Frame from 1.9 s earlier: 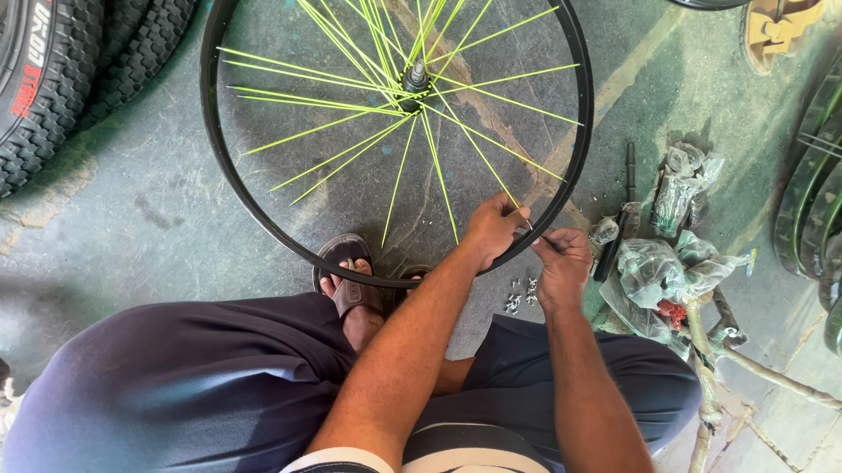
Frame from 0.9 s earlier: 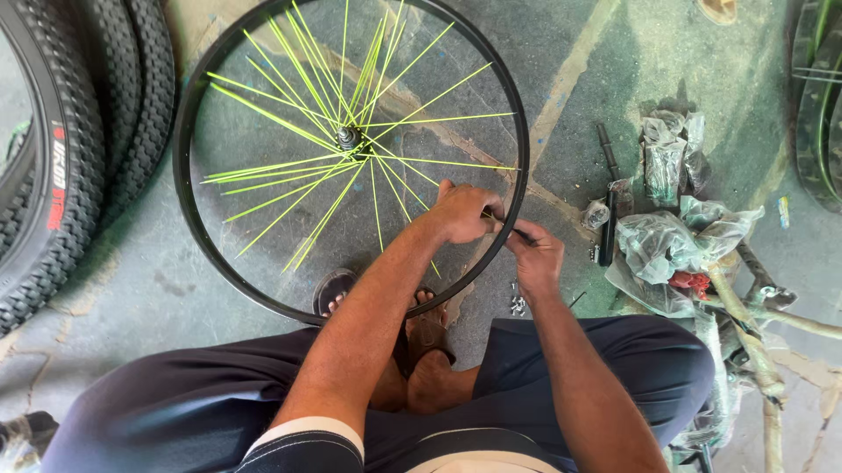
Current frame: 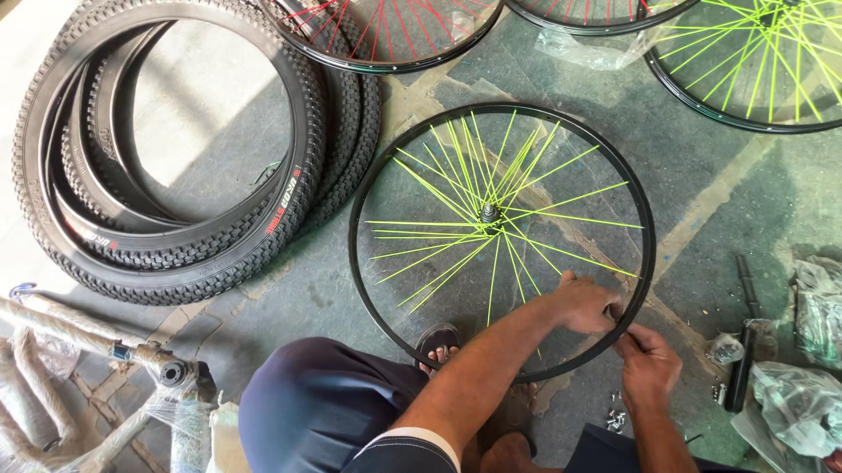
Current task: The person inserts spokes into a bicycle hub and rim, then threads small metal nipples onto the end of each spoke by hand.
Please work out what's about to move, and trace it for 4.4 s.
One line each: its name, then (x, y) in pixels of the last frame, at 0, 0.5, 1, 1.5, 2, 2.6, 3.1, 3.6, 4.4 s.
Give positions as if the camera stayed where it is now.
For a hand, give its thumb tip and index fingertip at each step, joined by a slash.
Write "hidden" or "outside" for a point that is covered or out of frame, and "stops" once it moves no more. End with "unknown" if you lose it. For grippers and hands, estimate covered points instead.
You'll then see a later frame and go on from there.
left hand: (616, 332)/(613, 319) (618, 330)/(618, 324) (622, 327)/(620, 322) (623, 329)/(619, 325) (615, 326)/(616, 316) (622, 316)/(620, 309) (622, 326)/(621, 316) (627, 316)/(626, 312) (556, 260)/(521, 259)
right hand: (618, 333)/(622, 323) (630, 339)/(635, 331) (627, 337)/(629, 327) (626, 335)/(629, 326) (612, 335)/(623, 310) (611, 337)/(633, 309) (614, 336)/(643, 308) (615, 336)/(651, 310) (618, 333)/(655, 306)

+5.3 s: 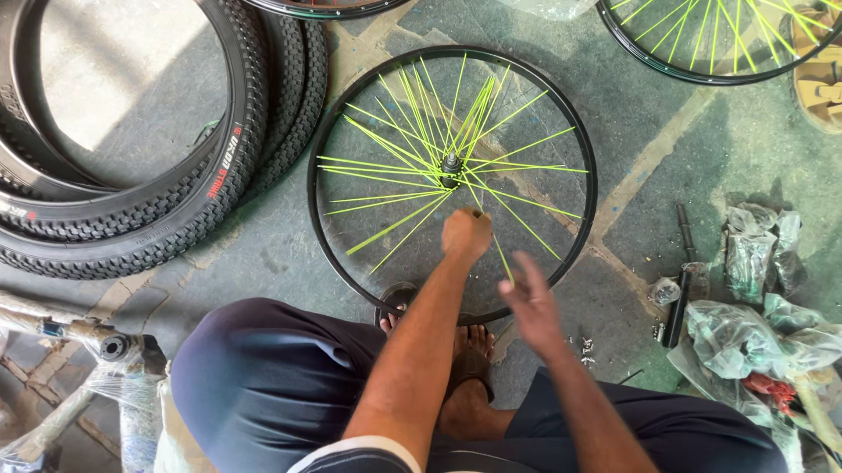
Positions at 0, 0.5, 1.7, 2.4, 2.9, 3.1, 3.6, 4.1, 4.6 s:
black bicycle wheel with neon green spokes: (451, 180) (455, 183) (462, 187) (463, 186) (468, 183) stops
small silver spoke nipple: hidden hidden hidden hidden (602, 292) (601, 296) (594, 284) (587, 282) (584, 284)
left hand: (480, 218)/(471, 219) (432, 172)/(433, 175) (539, 297)/(537, 301) (567, 270)/(569, 277) (577, 264)/(579, 274) (578, 264)/(579, 275) (581, 266)/(582, 278) (577, 264)/(579, 276) (570, 242)/(554, 250)
right hand: (504, 285)/(522, 257) (517, 324)/(515, 288) (606, 314)/(612, 304) (588, 336)/(591, 329) (609, 293)/(610, 285) (607, 294)/(608, 289) (597, 293)/(614, 286) (592, 290)/(607, 284) (587, 293)/(591, 284)

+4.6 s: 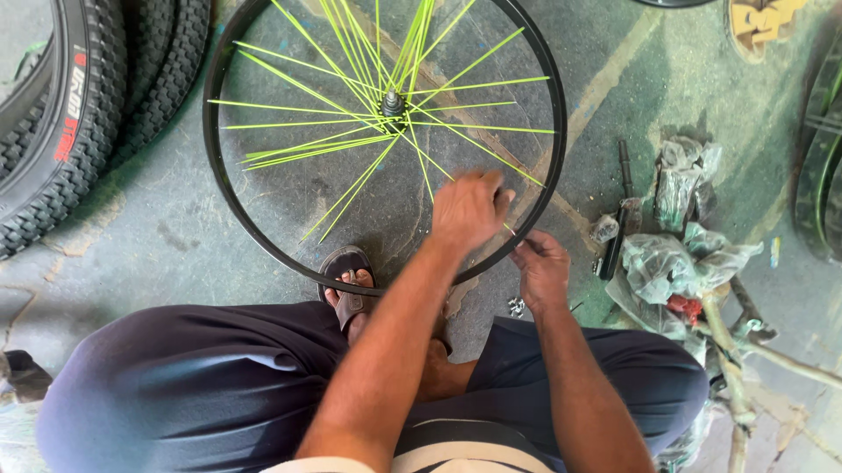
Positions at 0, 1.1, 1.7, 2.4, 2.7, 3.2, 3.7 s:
black bicycle wheel with neon green spokes: (387, 112) (384, 125) (388, 132) (381, 139) (379, 120) (401, 145) (394, 139)
left hand: (504, 192)/(485, 200) (518, 220)/(520, 207) (518, 215)/(511, 211) (516, 223)/(510, 221) (491, 149)/(489, 145) (202, 3)/outside (208, 14)/outside
right hand: (517, 243)/(521, 234) (526, 233)/(534, 218) (514, 230)/(523, 218) (515, 241)/(519, 227) (521, 225)/(512, 220) (505, 236)/(508, 235) (494, 230)/(503, 230)

